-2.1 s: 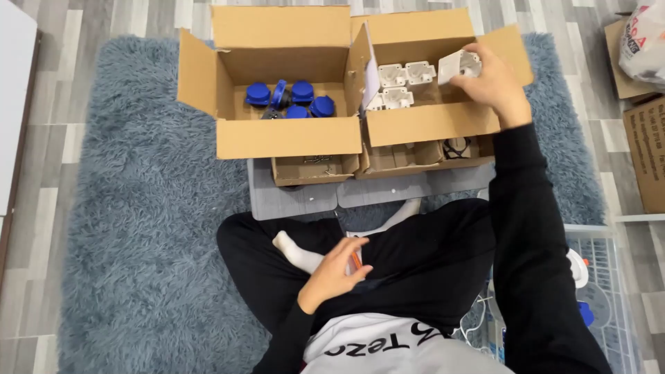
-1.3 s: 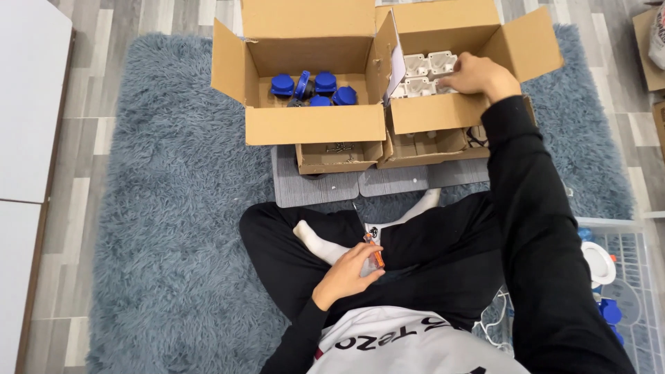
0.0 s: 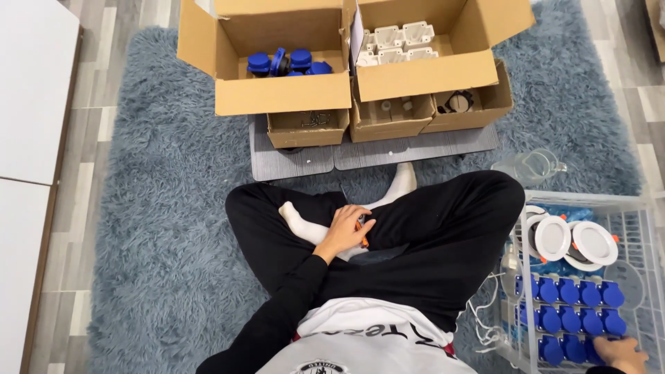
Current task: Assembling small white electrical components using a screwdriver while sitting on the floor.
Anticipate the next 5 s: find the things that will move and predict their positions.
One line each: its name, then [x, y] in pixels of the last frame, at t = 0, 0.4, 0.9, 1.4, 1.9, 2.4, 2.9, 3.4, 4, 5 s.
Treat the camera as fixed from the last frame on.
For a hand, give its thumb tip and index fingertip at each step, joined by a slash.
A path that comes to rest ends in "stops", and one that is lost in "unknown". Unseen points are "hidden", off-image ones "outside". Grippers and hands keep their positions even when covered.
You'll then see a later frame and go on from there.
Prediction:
orange-handled screwdriver: [356, 222] [356, 221] [355, 221] [356, 220] [353, 202] stops
white socket with blue cap: [550, 350] [550, 350] [536, 347] [499, 281] [433, 166] [347, 157] stops
left hand: [372, 224]/[370, 214] [371, 223]/[368, 213] [370, 224]/[366, 214] [373, 226]/[369, 217] [368, 191]/[370, 175] [343, 159]/[349, 145] [353, 155]/[337, 157] [344, 156]/[342, 147] stops
right hand: [598, 339]/[628, 342] [578, 325]/[608, 335] [522, 330]/[557, 336] unknown

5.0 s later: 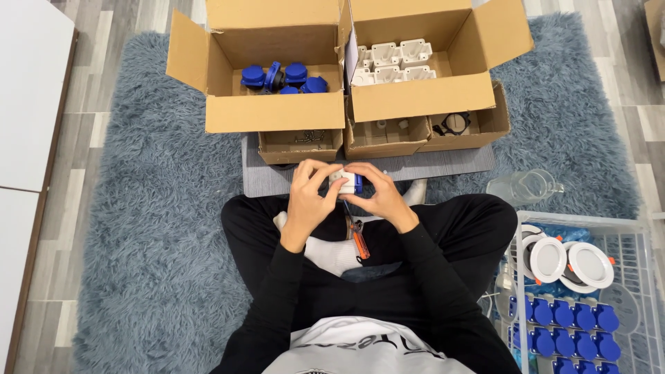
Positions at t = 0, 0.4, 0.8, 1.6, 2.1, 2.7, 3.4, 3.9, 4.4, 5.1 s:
orange-handled screwdriver: [354, 228] [354, 228] [354, 228] [354, 228] [354, 228] [376, 219] [417, 205] [416, 204] [413, 203] [411, 207]
small white threaded plug: [337, 179] [374, 131] hidden hidden hidden hidden hidden hidden hidden hidden
left hand: [345, 178]/[341, 170] [380, 141]/[371, 140] [364, 185]/[360, 171] [356, 192]/[352, 178] [355, 194]/[352, 179] [354, 194]/[352, 180] [355, 198]/[354, 182] [355, 198]/[354, 182] [353, 200]/[354, 181] [350, 199]/[349, 177]
right hand: [343, 195]/[346, 170] [343, 194]/[348, 168] [349, 195]/[350, 168] [382, 190]/[385, 178] [340, 257]/[342, 235] [389, 229]/[383, 223] [463, 210]/[458, 205] [460, 205]/[453, 200] [447, 209]/[441, 200] [451, 201]/[435, 200]

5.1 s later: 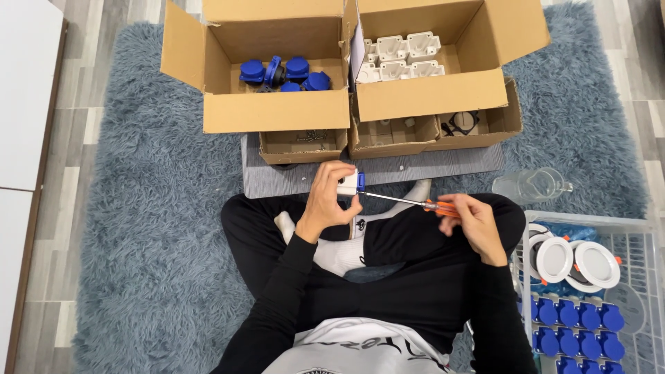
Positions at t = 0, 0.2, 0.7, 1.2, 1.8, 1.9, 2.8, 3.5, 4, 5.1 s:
right hand: [457, 196]/[441, 195] [449, 203]/[446, 194] [451, 199]/[449, 190] [449, 199]/[449, 189] [445, 203]/[449, 189] [453, 193]/[444, 191] [447, 201]/[451, 187] [454, 192]/[445, 187] [451, 196]/[451, 185] [450, 199]/[450, 187]

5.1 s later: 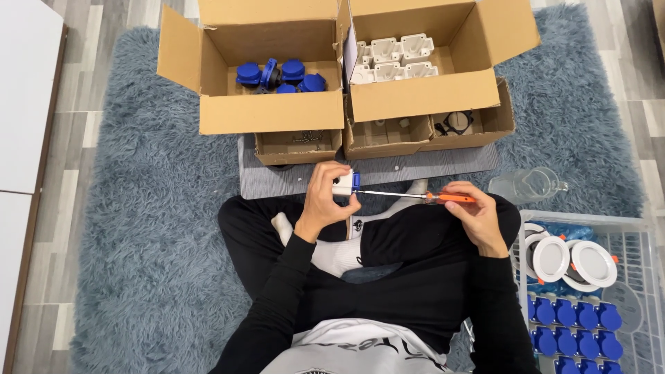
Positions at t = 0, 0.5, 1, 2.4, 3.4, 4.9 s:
left hand: [353, 193]/[349, 172] [354, 193]/[349, 173] [354, 191]/[349, 173] [312, 152]/[311, 154] [351, 197]/[359, 182] [356, 194]/[353, 192]
right hand: [446, 201]/[447, 189] [449, 199]/[448, 188] [452, 198]/[448, 193] [460, 210]/[462, 203] [473, 202]/[468, 195] [464, 199]/[457, 194]

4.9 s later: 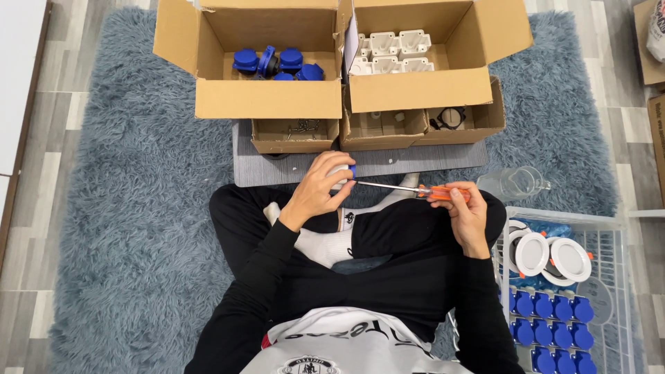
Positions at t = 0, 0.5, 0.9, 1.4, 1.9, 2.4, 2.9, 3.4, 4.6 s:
right hand: [456, 190]/[449, 185] [445, 191]/[439, 203] [434, 202]/[435, 189] [436, 198]/[433, 189] [436, 195]/[433, 190] [437, 194]/[433, 189] [438, 193]/[433, 187] [439, 193]/[430, 190] [437, 198]/[436, 191]

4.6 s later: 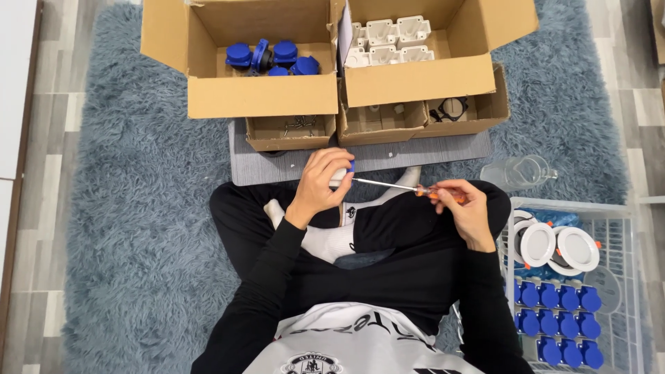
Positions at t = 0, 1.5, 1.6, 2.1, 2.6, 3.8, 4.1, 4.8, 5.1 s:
orange-handled screwdriver: [412, 189] [416, 187] [418, 186] [424, 183] [421, 179] [415, 184] [413, 184] [409, 189] [412, 190]
left hand: [353, 173]/[351, 167] [352, 178]/[352, 168] [352, 176]/[355, 167] [317, 146]/[319, 145] [348, 177]/[346, 152] [352, 178]/[352, 169] [350, 178]/[353, 171] [347, 181]/[352, 174] [344, 180]/[352, 172]
right hand: [440, 191]/[439, 184] [444, 197]/[446, 187] [446, 197]/[447, 187] [451, 194]/[451, 185] [453, 191]/[451, 182] [459, 184]/[452, 179] [453, 186]/[449, 181] [446, 183]/[432, 184] [439, 192]/[439, 182]

